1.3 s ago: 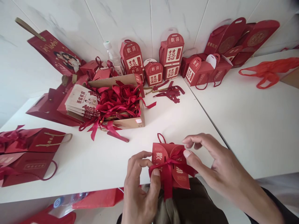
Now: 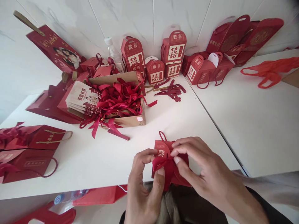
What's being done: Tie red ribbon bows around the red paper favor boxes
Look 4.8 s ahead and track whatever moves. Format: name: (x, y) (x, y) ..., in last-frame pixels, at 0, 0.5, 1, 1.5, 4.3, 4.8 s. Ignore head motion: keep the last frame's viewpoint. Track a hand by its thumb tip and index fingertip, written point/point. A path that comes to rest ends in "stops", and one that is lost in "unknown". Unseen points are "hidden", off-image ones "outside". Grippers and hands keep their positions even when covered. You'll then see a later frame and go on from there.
red favor box with tied bow: (171, 162) (172, 163) (172, 164) (171, 163) (52, 134) (52, 134)
left hand: (158, 165)/(159, 161) (160, 167)/(160, 164) (152, 160)/(158, 168) (145, 166)/(145, 152) unknown
right hand: (181, 154)/(174, 158) (186, 150)/(183, 154) (185, 149)/(183, 153) (189, 154)/(188, 154) unknown

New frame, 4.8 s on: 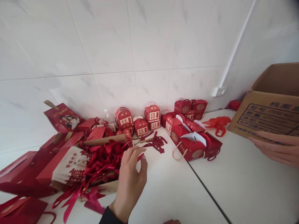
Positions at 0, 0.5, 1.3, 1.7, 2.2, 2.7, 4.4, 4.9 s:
left hand: (141, 157)/(146, 152) (159, 165)/(163, 164) (159, 168)/(166, 166) (159, 167)/(165, 166) (160, 168)/(166, 167) (160, 171)/(167, 168) (167, 185)/(172, 178) unknown

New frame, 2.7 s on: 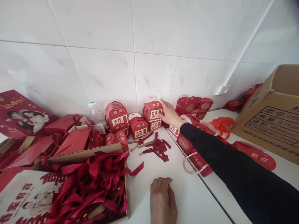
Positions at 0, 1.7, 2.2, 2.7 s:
left hand: (165, 188)/(174, 183) outside/(194, 215) unknown
right hand: (157, 113)/(157, 105) (120, 184)/(131, 193) (142, 184)/(149, 189) (192, 204)/(183, 189)

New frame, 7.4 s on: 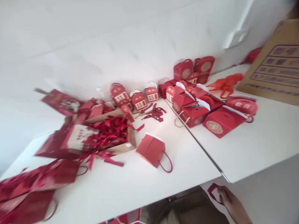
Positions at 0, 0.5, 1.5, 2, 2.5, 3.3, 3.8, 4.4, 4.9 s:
red favor box with cord handles: (151, 150) (151, 150) (151, 150) (151, 150) (151, 150) (146, 154) (145, 169) stops
red satin ribbon: (214, 191) (201, 171) hidden hidden (175, 154) (169, 144) (164, 161) (164, 164) (165, 165)
right hand: (210, 180)/(212, 190) (213, 165)/(212, 174) unknown

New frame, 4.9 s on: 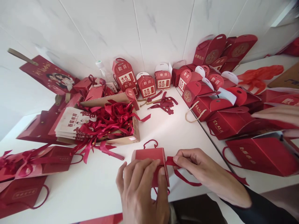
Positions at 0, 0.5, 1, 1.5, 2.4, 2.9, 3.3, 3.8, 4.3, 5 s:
red favor box with cord handles: (151, 164) (151, 165) (152, 167) (155, 167) (159, 167) (165, 166) (163, 167) (162, 165) (163, 166) (167, 169)
red satin ribbon: (178, 167) (177, 168) (175, 168) (157, 165) (148, 164) (147, 170) (158, 168) (162, 166) (163, 167) (145, 173)
left hand: (157, 170)/(161, 163) (160, 169)/(165, 167) (145, 177)/(155, 182) (131, 173)/(123, 164) (131, 169)/(136, 172) (110, 177)/(116, 179) (114, 178)/(117, 182) (133, 168)/(138, 159) (136, 164)/(142, 155) (132, 173)/(145, 169)
right hand: (171, 157)/(184, 171) (169, 159)/(182, 174) (157, 167)/(154, 167) (145, 159)/(144, 167) (143, 159)/(143, 165) (155, 149)/(152, 147) (177, 169)/(172, 158) (183, 166)/(181, 169) (183, 164)/(179, 161) (179, 165)/(172, 160)

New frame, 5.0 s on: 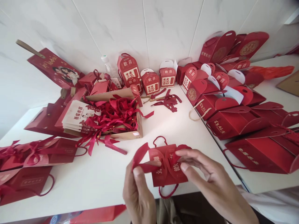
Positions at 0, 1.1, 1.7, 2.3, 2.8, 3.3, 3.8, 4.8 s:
red satin ribbon: (149, 166) (159, 162) (162, 151) (160, 151) (159, 154) (150, 162) (152, 160) (165, 161)
left hand: (137, 164)/(149, 162) (117, 159)/(128, 150) (163, 156)/(171, 155) (172, 155)/(177, 161) (169, 157)/(173, 158) (157, 156)/(163, 154) (160, 156)/(161, 156) (157, 168)/(161, 165)
right hand: (183, 160)/(176, 155) (182, 146)/(178, 138) (183, 147)/(178, 141) (170, 151)/(157, 143) (175, 150)/(173, 156) (165, 153)/(159, 154) (168, 149)/(168, 153) (186, 146)/(190, 151)

